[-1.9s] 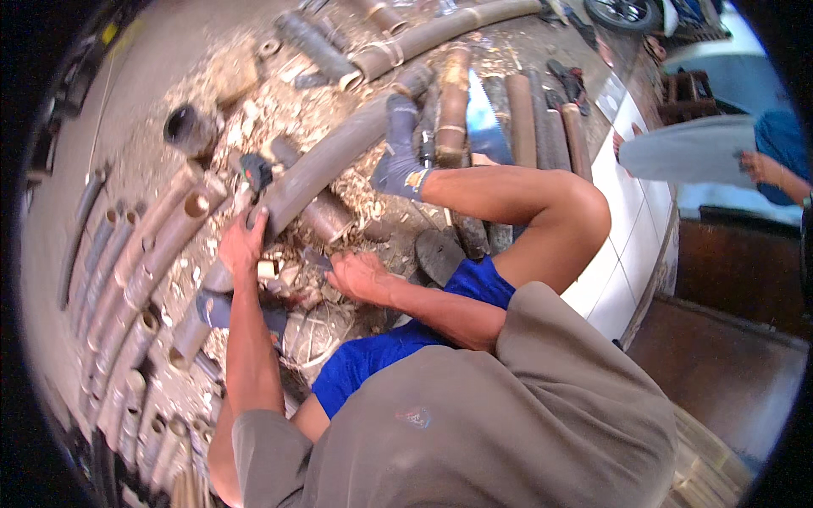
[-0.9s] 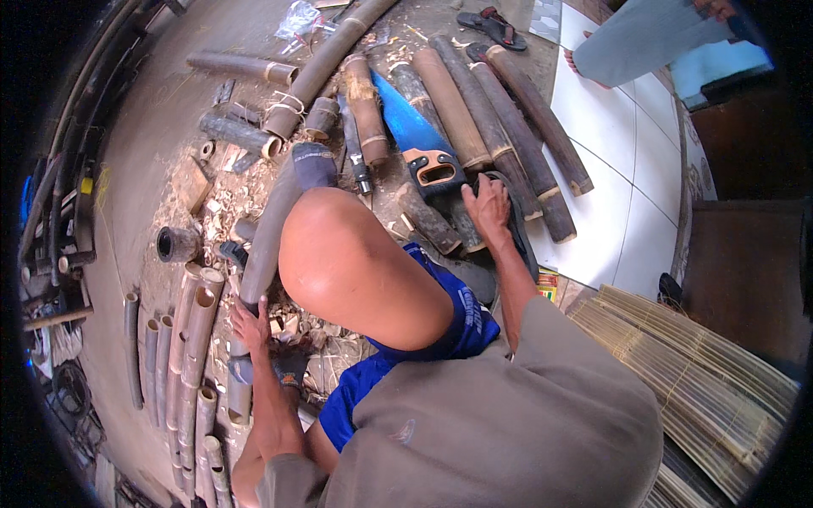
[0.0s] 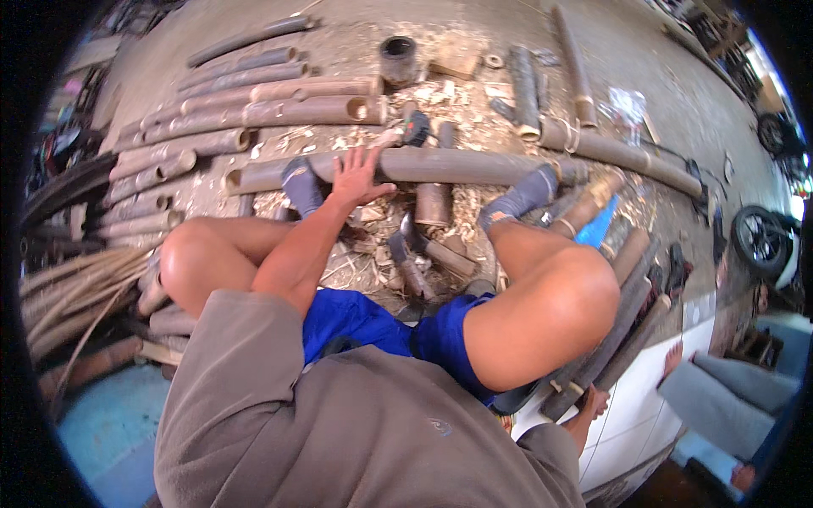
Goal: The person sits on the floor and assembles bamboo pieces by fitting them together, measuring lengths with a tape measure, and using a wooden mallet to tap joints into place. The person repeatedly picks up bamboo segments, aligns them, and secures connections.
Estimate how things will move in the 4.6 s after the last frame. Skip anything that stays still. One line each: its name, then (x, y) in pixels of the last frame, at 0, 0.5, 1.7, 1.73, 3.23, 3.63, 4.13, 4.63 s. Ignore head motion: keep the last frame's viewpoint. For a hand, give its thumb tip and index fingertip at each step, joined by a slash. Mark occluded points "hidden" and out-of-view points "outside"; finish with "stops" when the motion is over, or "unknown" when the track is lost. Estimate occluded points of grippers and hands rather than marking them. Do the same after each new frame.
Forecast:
dark brown bamboo segment: (631, 348) (667, 281) (481, 69) (484, 72) (447, 96) (452, 73) (429, 85) (402, 25)
curved knife with light wooden handle: (442, 253) (442, 253) (442, 253) (442, 253) (442, 253) (442, 253) (442, 253) (427, 241)
left hand: (402, 187)/(387, 142) (412, 181)/(394, 141) (460, 36)/(482, 47) (455, 36)/(480, 49) (373, 25)/(401, 31) (460, 57)/(463, 63) (376, 16)/(404, 21) (417, 57)/(380, 31)
right hand: (587, 389)/(604, 404) (608, 361)/(630, 370) (501, 176)/(523, 134) (503, 174)/(518, 138) (483, 195)/(508, 138) (507, 188)/(539, 123) (517, 221)/(541, 154) (430, 246)/(447, 225)

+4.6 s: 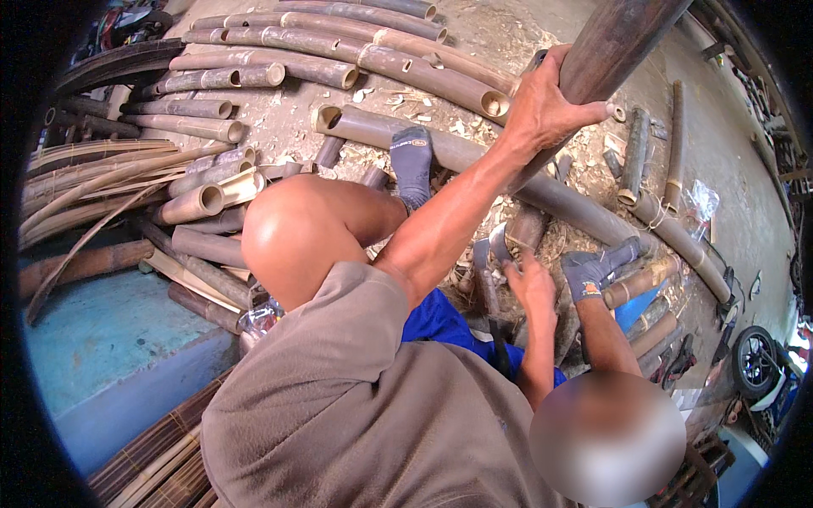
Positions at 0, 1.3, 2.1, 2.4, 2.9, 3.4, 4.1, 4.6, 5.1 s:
dark brown bamboo segment: (594, 63) (599, 126) (598, 126) (585, 117) (602, 133) (623, 148) stops
curved knife with dark handle: (485, 277) (485, 277) (485, 277) (485, 277) (485, 277) (488, 269) (501, 277) (526, 101) (523, 29)
curved knife with light wooden handle: (506, 258) (523, 276) (553, 218) (523, 266) (504, 276) (519, 297) stops
frayed bamboo mallet: (639, 282) (639, 282) (639, 282) (639, 282) (639, 282) (639, 282) (638, 279) (703, 268) (697, 255)
left hand: (613, 116)/(567, 53) (616, 139)/(593, 99) (610, 142)/(587, 101) (592, 157)/(567, 115) (607, 155)/(590, 128) (494, 297)/(509, 286) (519, 294)/(525, 270) (532, 89)/(533, 100) (529, 18)/(531, 25)
right hand: (507, 264)/(525, 248) (522, 260)/(520, 263) (545, 209)/(542, 221) (512, 260)/(515, 267) (489, 287)/(505, 283) (569, 259)/(572, 274) (641, 268)/(633, 273) (677, 278)/(674, 274) (665, 282)/(657, 278)

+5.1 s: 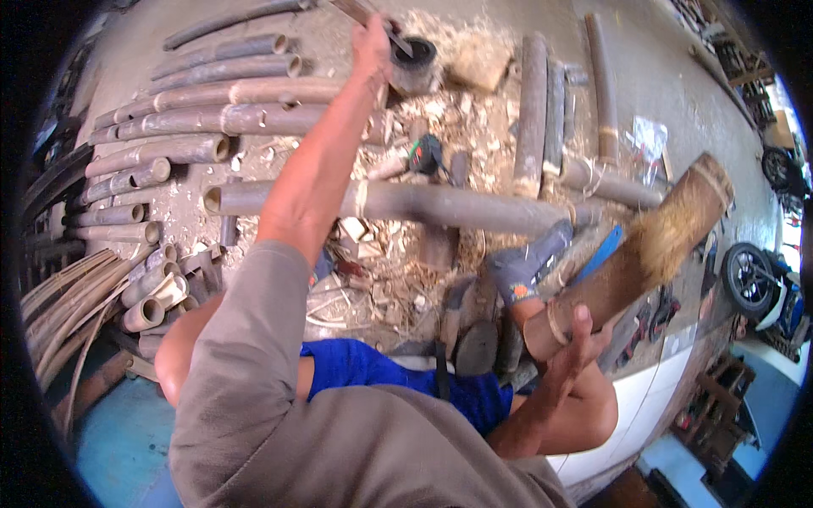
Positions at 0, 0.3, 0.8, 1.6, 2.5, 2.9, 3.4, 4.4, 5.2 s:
curved knife with dark handle: (376, 25) (476, 202) (412, 319) (411, 327) stops
curved knife with light wooden handle: (451, 311) (451, 311) (451, 311) (501, 237) (519, 199) (526, 183) (518, 213) (513, 205) (512, 205)
frayed bamboo mallet: (635, 260) (655, 285) (656, 316) (632, 271) (623, 249) (635, 290) (601, 301) (676, 299) (562, 282)
left hand: (376, 12)/(384, 17) (461, 226)/(469, 205) (428, 336)/(453, 320) (487, 253)/(500, 219) (409, 21)/(395, 18) (523, 207)/(520, 166) (516, 233)/(509, 209) (514, 225)/(506, 203) (505, 224)/(498, 205)
right hand: (588, 308)/(592, 282) (608, 314)/(624, 296) (614, 343)/(625, 316) (597, 314)/(597, 287) (583, 300)/(589, 278) (592, 339)/(598, 301) (540, 358)/(564, 329) (638, 318)/(644, 301) (574, 307)/(571, 300)

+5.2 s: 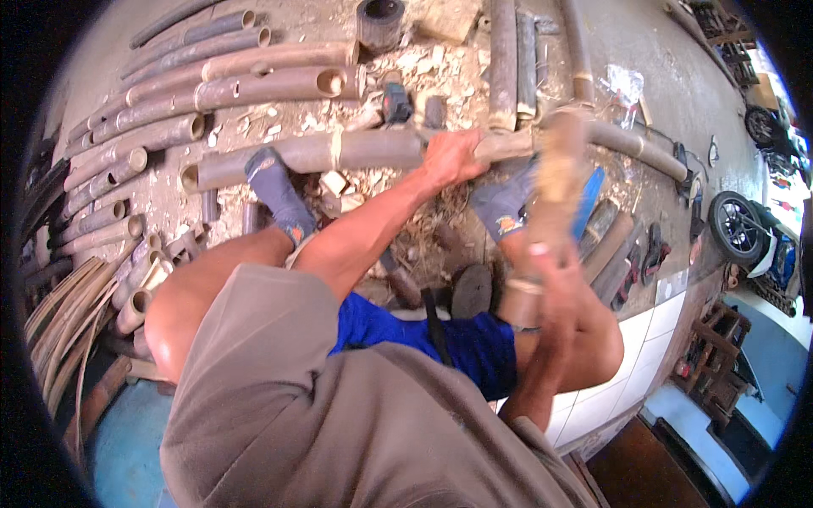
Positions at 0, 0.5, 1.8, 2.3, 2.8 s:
curved knife with light wooden handle: (489, 146) (486, 145) (483, 154) (485, 157) (324, 10)
frayed bamboo mallet: (549, 210) (588, 219) (558, 234) (513, 258) (508, 187)
left hand: (484, 165)/(475, 146) (479, 165)/(471, 147) (481, 169)/(471, 153) (484, 168)/(471, 151) (345, 3)/(339, 7)
right hand: (564, 232)/(560, 230) (607, 249)/(600, 244) (543, 280)/(533, 270) (495, 311)/(508, 290) (494, 234)/(497, 215)

